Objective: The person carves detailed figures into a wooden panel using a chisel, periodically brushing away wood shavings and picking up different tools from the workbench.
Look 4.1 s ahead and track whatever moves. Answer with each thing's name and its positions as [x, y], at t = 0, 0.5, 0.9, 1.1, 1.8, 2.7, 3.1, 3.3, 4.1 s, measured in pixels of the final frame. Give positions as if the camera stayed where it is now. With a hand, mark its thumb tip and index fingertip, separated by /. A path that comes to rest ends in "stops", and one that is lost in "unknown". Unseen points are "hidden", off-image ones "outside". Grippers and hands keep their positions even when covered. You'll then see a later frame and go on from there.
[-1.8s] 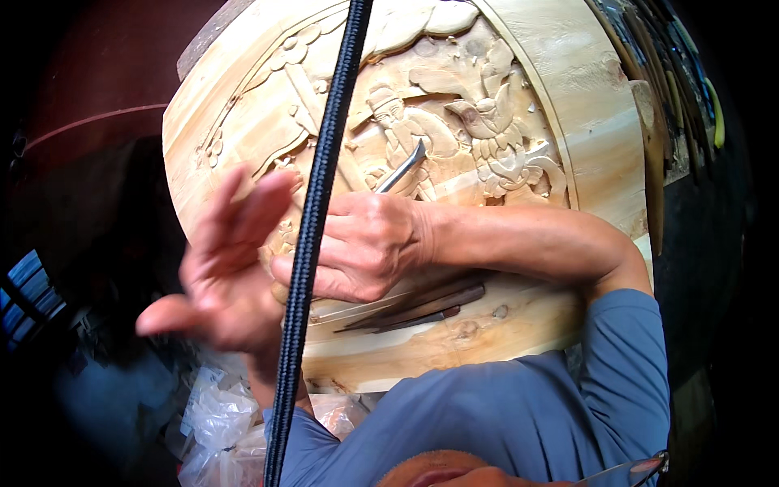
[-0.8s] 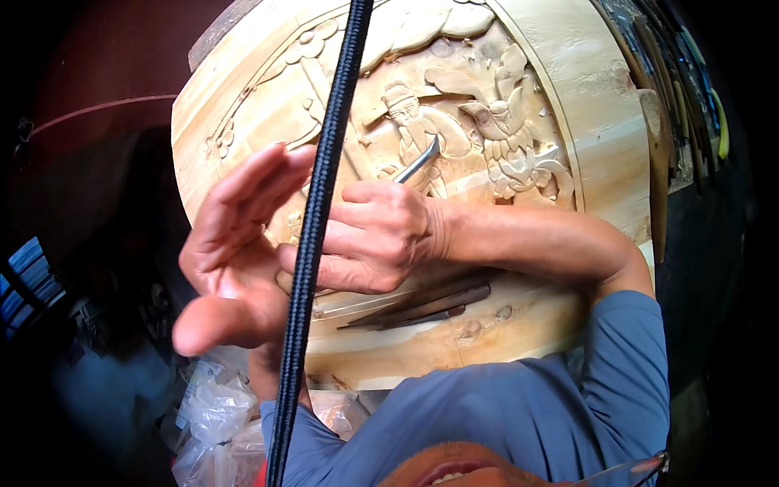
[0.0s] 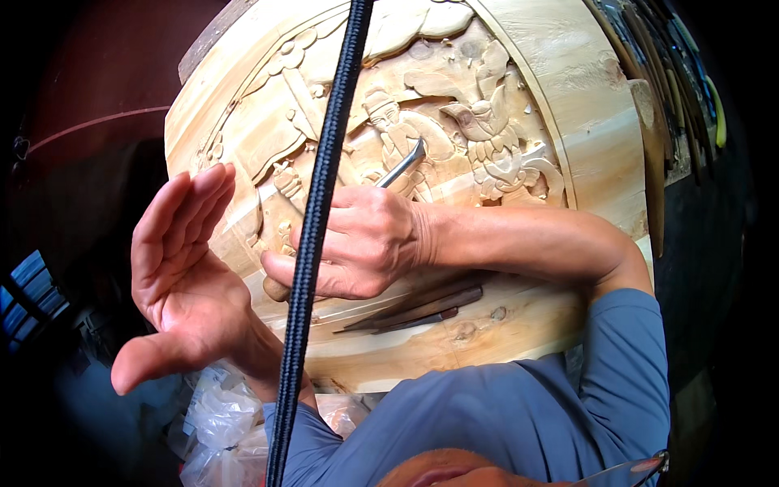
wood-handled carving chisel with flared steel blade: [353, 212] [355, 219] [354, 228] [354, 229] [352, 223] [355, 221] [355, 219] [353, 218] [365, 263]
left hand: [152, 409]/[207, 168] [159, 343]/[217, 189] [223, 296]/[320, 206] [223, 295]/[324, 208] [213, 267]/[327, 202] [171, 316]/[280, 182] [169, 316]/[297, 188] [156, 319]/[296, 187] [192, 252]/[263, 197]
right hand: [306, 271]/[281, 255] [309, 272]/[284, 261] [318, 286]/[291, 278] [318, 286]/[291, 278] [310, 273]/[285, 264] [317, 274]/[291, 263] [316, 275]/[286, 265] [311, 274]/[282, 263] [338, 325]/[309, 316]

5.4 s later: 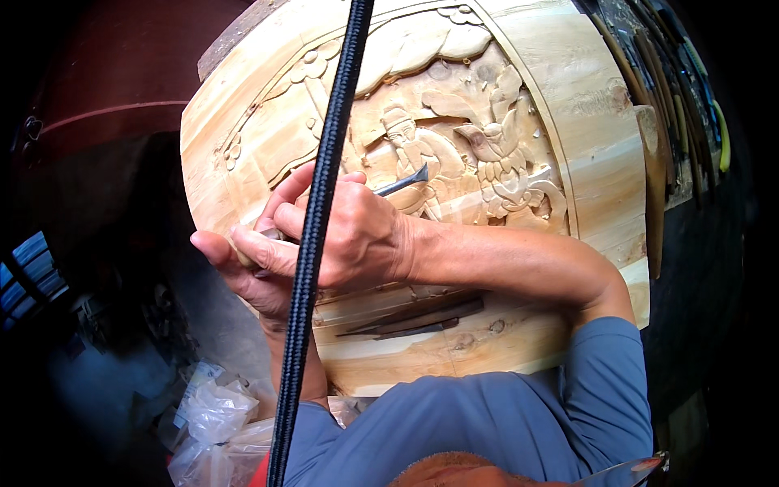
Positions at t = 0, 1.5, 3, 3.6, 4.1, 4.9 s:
wood-handled carving chisel with flared steel blade: [338, 209] [480, 243] stops
left hand: [183, 245]/[312, 171] [471, 227]/[473, 215] [466, 214]/[459, 224] [468, 215]/[459, 224] [476, 210]/[460, 220] [471, 208]/[460, 216]
right hand: [280, 244]/[247, 229] [488, 298]/[492, 253] [491, 286]/[483, 246] [491, 285]/[485, 247] [456, 363]/[488, 287] [410, 395]/[451, 320]

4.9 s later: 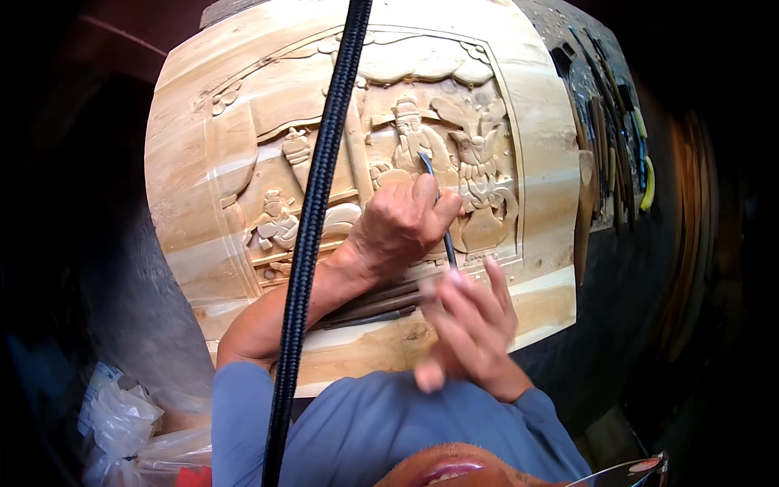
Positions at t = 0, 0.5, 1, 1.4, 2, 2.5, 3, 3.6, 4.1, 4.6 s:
left hand: [438, 204]/[430, 209] [454, 216]/[428, 217] [449, 218]/[428, 217] [447, 219]/[430, 215] [448, 215]/[428, 213] [451, 207]/[429, 210] [454, 213]/[430, 211] [460, 210]/[434, 206] [465, 208]/[439, 202] [468, 205]/[440, 200]
right hand: [399, 367]/[429, 294] [424, 287]/[448, 242] [427, 285]/[445, 237] [426, 286]/[443, 236] [430, 280]/[446, 234] [437, 277]/[447, 233] [444, 276]/[452, 232] [441, 278]/[452, 230] [442, 358]/[465, 265] [436, 370]/[451, 277]

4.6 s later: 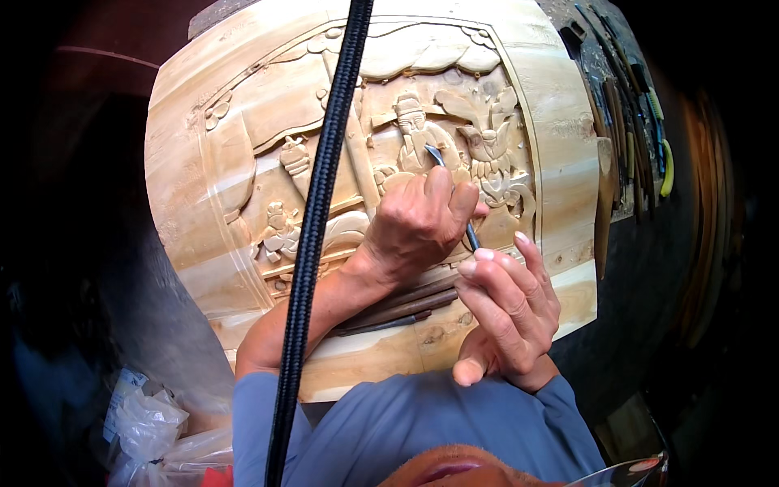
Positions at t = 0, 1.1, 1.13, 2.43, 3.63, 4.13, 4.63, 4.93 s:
wood-handled carving chisel with flared steel blade: [469, 230] [455, 242] [456, 242] [449, 237] [452, 239] [455, 234] [458, 231] [458, 228]
left hand: [482, 203]/[452, 200] [479, 222]/[439, 224] [479, 222]/[439, 224] [472, 215]/[440, 215] [476, 218]/[442, 215] [477, 214]/[444, 213] [476, 209]/[448, 209] [476, 208]/[447, 207]
right hand: [447, 387]/[465, 286] [455, 285]/[462, 240] [456, 285]/[463, 241] [453, 283]/[461, 235] [455, 285]/[462, 236] [457, 281]/[465, 234] stops

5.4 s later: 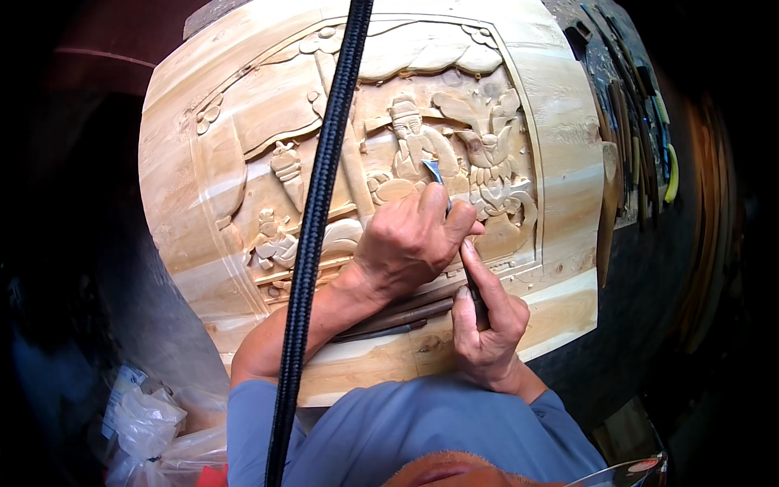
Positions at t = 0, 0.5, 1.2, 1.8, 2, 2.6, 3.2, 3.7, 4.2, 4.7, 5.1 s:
wood-handled carving chisel with flared steel blade: [460, 241] [458, 234] [468, 248] [427, 252] [417, 280] [643, 198] [612, 29] [622, 35] [375, 256] [366, 244] [368, 243]
left hand: [477, 220]/[446, 219] [477, 217]/[448, 210] [463, 227]/[463, 208] [465, 224]/[431, 215] [455, 250]/[429, 242] [397, 270]/[393, 233] [417, 302]/[412, 294] [408, 274]/[388, 249] [244, 298]/[343, 224] [252, 336]/[328, 238] [251, 335]/[334, 222]
right hand: [465, 291]/[468, 242] [470, 284]/[472, 235] [473, 293]/[476, 254] [402, 329]/[418, 274] [409, 337]/[406, 315] [607, 195]/[622, 175] [625, 18]/[624, 17] [595, 20]/[621, 20] [349, 312]/[310, 325] [327, 298]/[313, 294] [327, 294]/[317, 292]

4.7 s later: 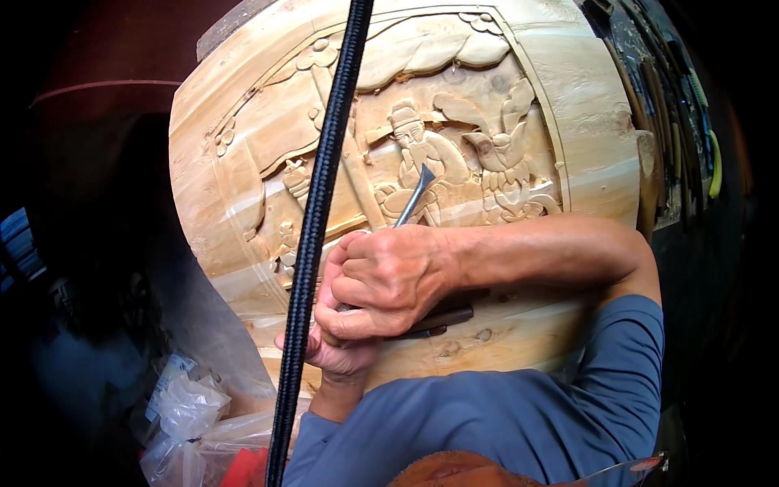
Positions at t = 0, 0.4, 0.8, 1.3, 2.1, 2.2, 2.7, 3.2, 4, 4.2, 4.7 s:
left hand: [265, 341]/[352, 243] [260, 342]/[353, 230] [263, 345]/[352, 230] [255, 315]/[345, 233] [267, 332]/[343, 229] [268, 324]/[336, 234] [250, 323]/[345, 234] [285, 318]/[349, 221] [282, 332]/[354, 245] [276, 326]/[352, 239] [244, 300]/[352, 228]
right hand: [341, 306]/[326, 302] [340, 302]/[329, 301] [336, 300]/[325, 301] [329, 298]/[317, 294] [330, 297]/[316, 298] [327, 300]/[315, 298] [327, 298]/[321, 295] [330, 295]/[317, 293] [353, 311]/[327, 304] [346, 301]/[327, 296] [338, 293]/[337, 288]

